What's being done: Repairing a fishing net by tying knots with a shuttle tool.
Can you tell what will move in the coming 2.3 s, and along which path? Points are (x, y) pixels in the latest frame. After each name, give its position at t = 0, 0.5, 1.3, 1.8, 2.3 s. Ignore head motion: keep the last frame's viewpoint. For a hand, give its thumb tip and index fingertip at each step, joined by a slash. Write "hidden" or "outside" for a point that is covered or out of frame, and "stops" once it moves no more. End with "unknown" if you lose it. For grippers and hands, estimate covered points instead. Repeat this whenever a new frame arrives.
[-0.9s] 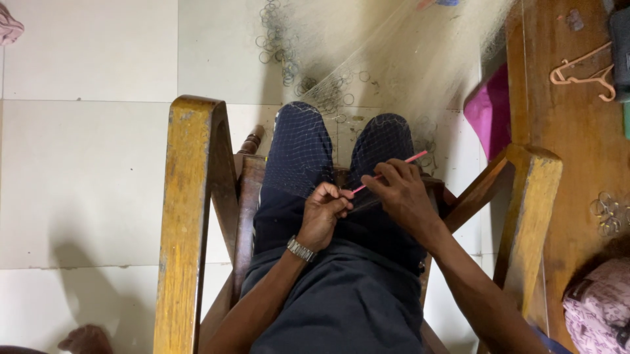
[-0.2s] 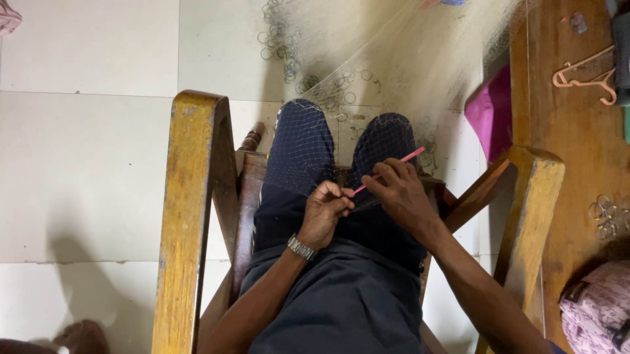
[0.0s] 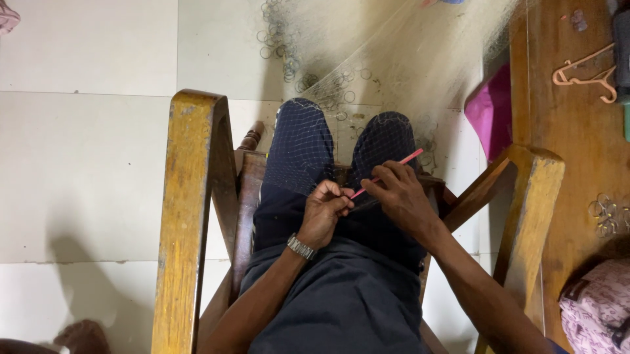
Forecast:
pink netting shuttle: (387, 173) (391, 169) (390, 172) (389, 177) (361, 202)
right hand: (375, 183)/(366, 183) (378, 179)/(368, 179) (377, 181)/(370, 181) (374, 187)/(367, 187) (344, 216)/(339, 212)

